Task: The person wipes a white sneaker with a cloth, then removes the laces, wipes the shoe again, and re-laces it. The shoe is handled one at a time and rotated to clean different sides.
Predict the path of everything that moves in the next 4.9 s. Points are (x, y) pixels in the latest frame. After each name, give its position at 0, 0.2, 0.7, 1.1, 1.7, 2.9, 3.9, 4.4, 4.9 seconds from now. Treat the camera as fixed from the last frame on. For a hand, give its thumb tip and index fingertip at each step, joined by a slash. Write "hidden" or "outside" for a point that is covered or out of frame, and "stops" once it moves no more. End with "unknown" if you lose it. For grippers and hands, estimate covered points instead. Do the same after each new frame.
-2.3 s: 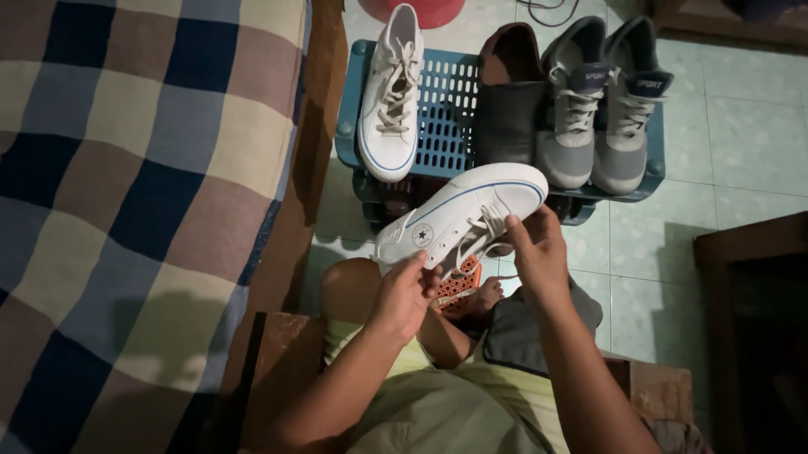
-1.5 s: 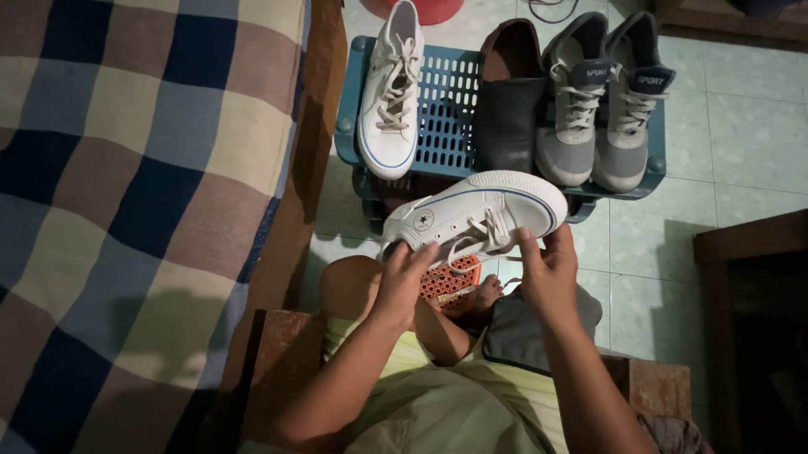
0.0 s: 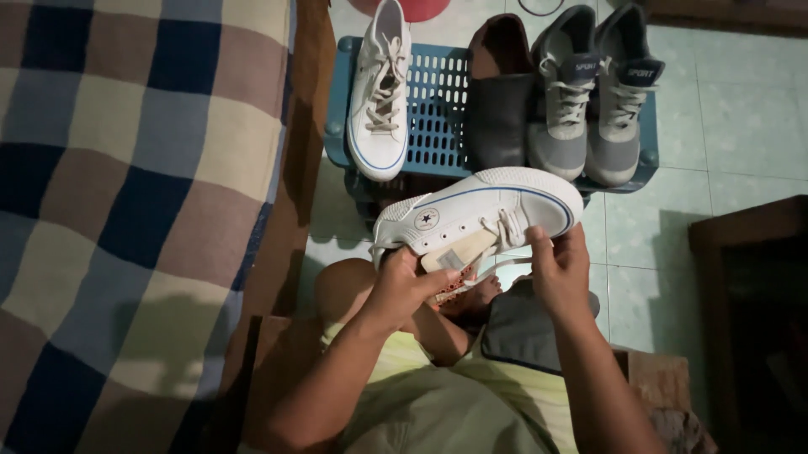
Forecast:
white sneaker with blue stripe: (477, 217) (478, 217) (491, 226) (490, 225) (479, 229) (429, 233) (481, 305) (500, 319) (529, 324)
off-white shoelace: (504, 235) (502, 236) (516, 243) (511, 241) (496, 248) (522, 278) (590, 247) hidden hidden
left hand: (462, 271)/(457, 247) (468, 274)/(467, 253) (467, 296)/(481, 278) (476, 267)/(481, 246) (455, 241)/(452, 229) (416, 257)/(410, 242) (483, 316)/(491, 266) (503, 346)/(514, 289) (518, 330)/(520, 317)
right hand: (541, 227)/(546, 211) (542, 227)/(545, 211) (557, 231)/(557, 219) (553, 234)/(555, 221) (539, 238)/(543, 227) (707, 351)/(668, 345) (708, 142)/(692, 129) unknown

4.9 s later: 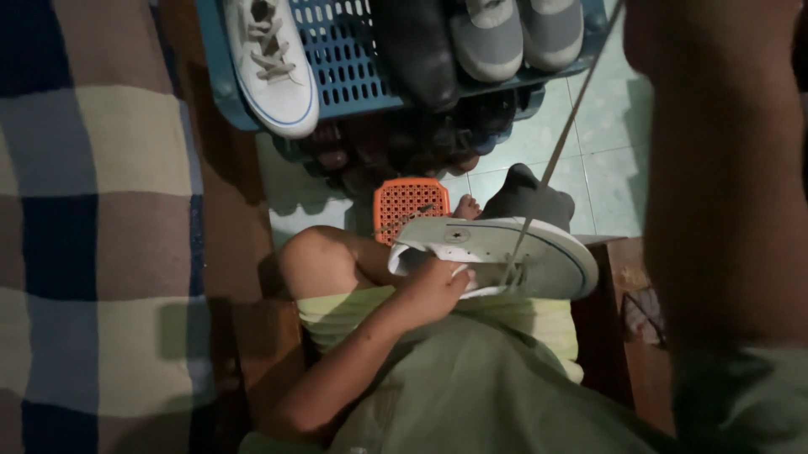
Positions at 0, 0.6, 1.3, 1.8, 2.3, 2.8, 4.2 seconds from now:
white sneaker with blue stripe: (492, 255) (448, 231) (441, 230) (434, 226) (436, 220) (429, 217) (437, 187)
off-white shoelace: hidden (479, 228) (473, 248) (467, 248) (462, 169) (459, 171) (439, 177)
left hand: (482, 265)/(483, 249) (442, 253)/(441, 271) (442, 249)/(436, 271) (430, 248)/(429, 266) (436, 221)/(440, 235) (423, 237)/(429, 246) (433, 227)/(441, 212)

